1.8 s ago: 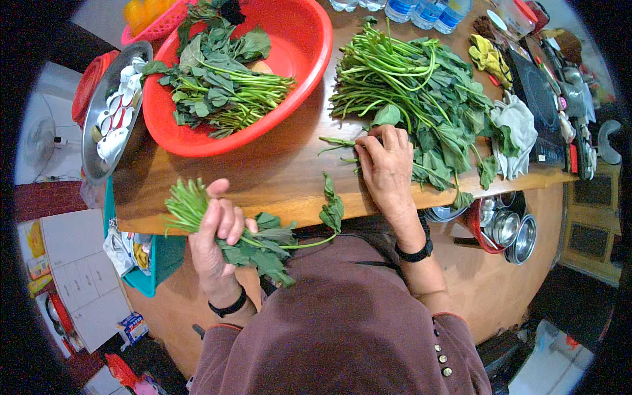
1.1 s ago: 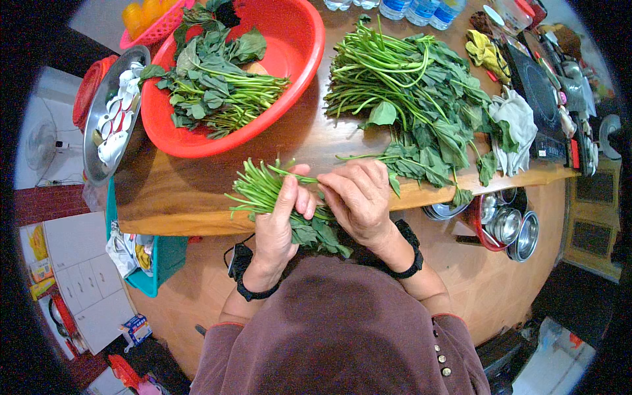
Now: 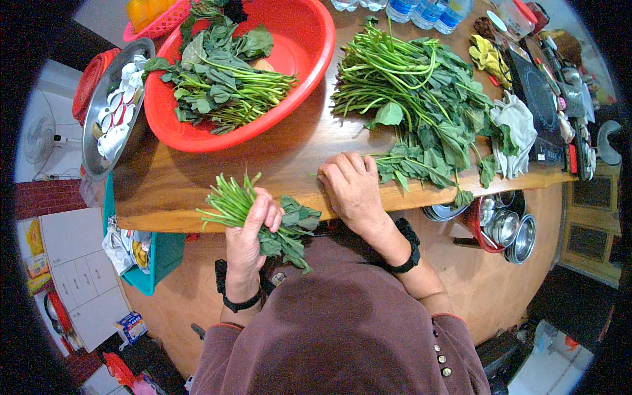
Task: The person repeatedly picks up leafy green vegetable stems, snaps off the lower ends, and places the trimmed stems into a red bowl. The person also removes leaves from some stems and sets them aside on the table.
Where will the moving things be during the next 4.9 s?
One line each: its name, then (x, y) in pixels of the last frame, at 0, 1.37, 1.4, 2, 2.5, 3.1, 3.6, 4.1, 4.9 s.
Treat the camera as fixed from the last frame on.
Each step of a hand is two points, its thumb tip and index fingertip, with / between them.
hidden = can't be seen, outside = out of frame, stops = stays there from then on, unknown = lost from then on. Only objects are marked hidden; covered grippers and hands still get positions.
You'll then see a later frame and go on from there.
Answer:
large bunch of leafy green stems: (259, 215) (236, 216) (240, 215) (283, 212) (272, 212) (284, 208) (257, 212) (253, 212) (290, 209)
left hand: (261, 198)/(267, 196) (217, 188)/(232, 194) (224, 188)/(238, 192) (299, 195)/(310, 192) (261, 190)/(280, 191) (302, 193)/(306, 179) (227, 188)/(251, 188) (226, 184)/(247, 188) (309, 196)/(318, 181)
right hand: (324, 179)/(324, 171) (373, 168)/(373, 159) (372, 168)/(372, 159) (325, 206)/(326, 194) (376, 168)/(379, 160) (328, 189)/(333, 180) (356, 178)/(355, 165) (375, 171)/(375, 163) (319, 204)/(319, 196)

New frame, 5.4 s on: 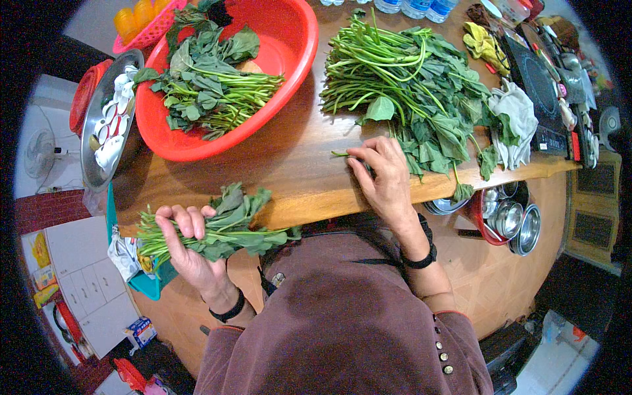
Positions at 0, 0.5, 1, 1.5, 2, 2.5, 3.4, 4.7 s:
large bunch of leafy green stems: (209, 231) (248, 225) (289, 220) (276, 225) (280, 228) (304, 209) (232, 219) (208, 71)
left hand: (157, 220)/(170, 209) (247, 206)/(258, 200) (304, 209)/(307, 185) (283, 209)/(297, 199) (310, 223)/(302, 186) (314, 241)/(303, 201) (118, 178)/(165, 215) (208, 121)/(232, 96)
right hand: (351, 161)/(352, 153) (327, 181)/(330, 177) (307, 212)/(309, 209) (297, 246)/(289, 200) (299, 255)/(292, 214) (322, 221)/(324, 200) (313, 244)/(327, 216) (346, 195)/(350, 179)

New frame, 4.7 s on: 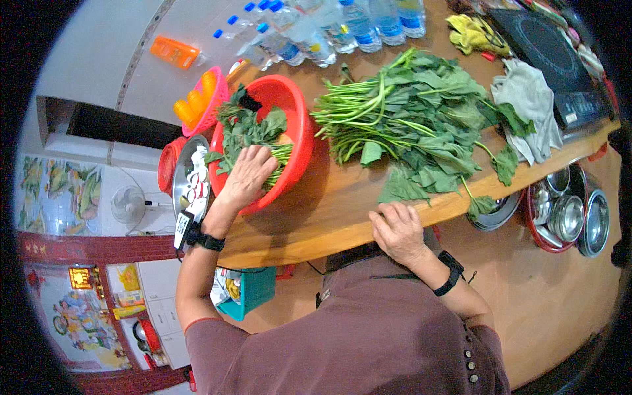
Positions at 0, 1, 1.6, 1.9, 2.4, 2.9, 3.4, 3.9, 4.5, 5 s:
large bunch of leafy green stems: (253, 150) (256, 170) stops
small bunch of leafy green stems: hidden hidden hidden hidden (337, 221) (302, 240) (322, 222) (293, 228) (288, 239) (315, 230)
left hand: (263, 184)/(272, 165) (283, 232)/(279, 227) (334, 249)/(331, 248) (326, 240)/(326, 239) (315, 216)/(332, 210) (285, 229)/(292, 225) (320, 217)/(338, 205) (279, 223)/(297, 221) (283, 230)/(295, 228) (325, 226)/(337, 221)
right hand: (375, 226)/(374, 212) (379, 225)/(376, 214) (384, 129)/(383, 118) (379, 140)/(370, 134) (347, 226)/(344, 220) (385, 161)/(373, 152) (366, 187)/(356, 184) (362, 210)/(364, 206) (394, 139)/(387, 131) (378, 194)/(374, 190)

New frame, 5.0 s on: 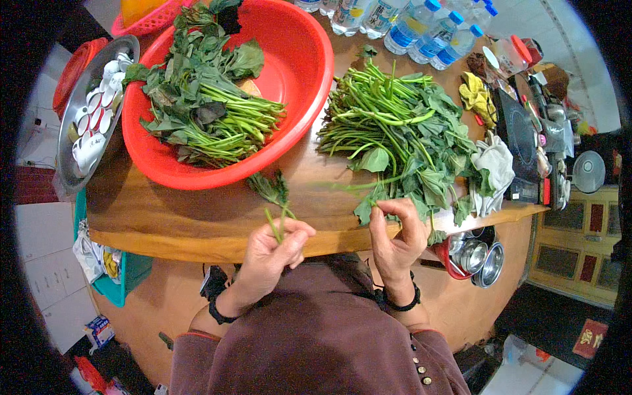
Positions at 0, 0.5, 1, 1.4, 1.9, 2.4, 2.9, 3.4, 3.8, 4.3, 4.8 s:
small bunch of leafy green stems: (279, 232) (286, 219) (249, 228) (274, 236) (279, 226) (261, 222) (304, 247) (287, 242) (290, 235) (274, 237) (265, 231)
left hand: (298, 231)/(313, 227) (288, 215)/(310, 204) (225, 210)/(247, 225) (289, 230)/(304, 214) (291, 222)/(319, 203) (259, 205)/(290, 204) (334, 246)/(342, 238) (313, 237)/(317, 233) (315, 234)/(323, 229) (272, 227)/(296, 251) (267, 211)/(277, 234)
right hand: (372, 209)/(377, 205) (330, 247)/(335, 242) (392, 188)/(399, 180) (393, 172)/(399, 165) (348, 235)/(357, 230) (384, 226)/(392, 220) (359, 244)/(358, 234) (355, 258)/(381, 210) (331, 253)/(336, 244) (341, 251)/(342, 236) (418, 137)/(417, 120)

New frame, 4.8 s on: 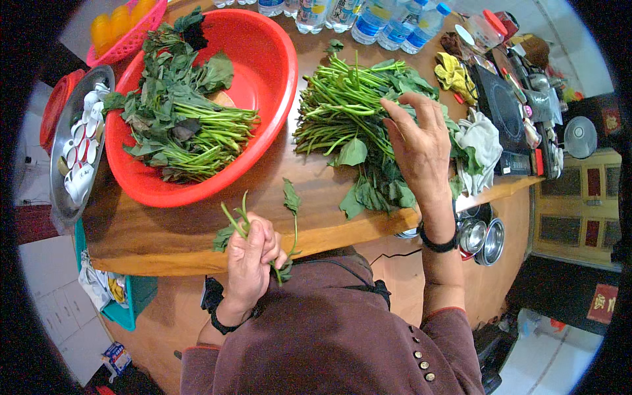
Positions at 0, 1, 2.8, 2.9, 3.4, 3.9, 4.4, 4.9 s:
small bunch of leafy green stems: (252, 237) (274, 236) (235, 243) (249, 244) (271, 241) (267, 239) stops
left hand: (251, 218)/(265, 239) (286, 227)/(296, 201) (234, 225)/(262, 227) (259, 227)/(285, 225) (282, 226)/(302, 233) (277, 233)/(295, 243) (276, 229)/(283, 219) (275, 228)/(295, 230)
right hand: (393, 124)/(389, 107) (321, 229)/(316, 216) (326, 238)/(330, 233) (321, 257)/(325, 250) (306, 252)/(309, 239) (302, 224)/(305, 217) (303, 250)/(307, 242) (299, 251)/(301, 242)

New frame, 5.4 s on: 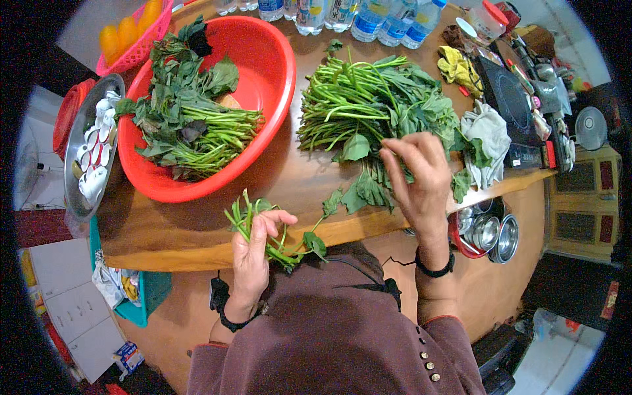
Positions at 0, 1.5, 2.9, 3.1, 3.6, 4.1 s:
small bunch of leafy green stems: (262, 234) (263, 228) (271, 234) (258, 231) (245, 244) (252, 237)
left hand: (256, 217)/(273, 236) (254, 212)/(276, 224) (285, 230)/(307, 226) (262, 225)/(282, 241) (220, 223)/(238, 233) (252, 224)/(270, 211)
right hand: (384, 155)/(390, 146) (311, 233)/(313, 222) (302, 245)/(310, 240) (300, 253)/(307, 244) (374, 139)/(376, 130) (335, 203)/(334, 194)

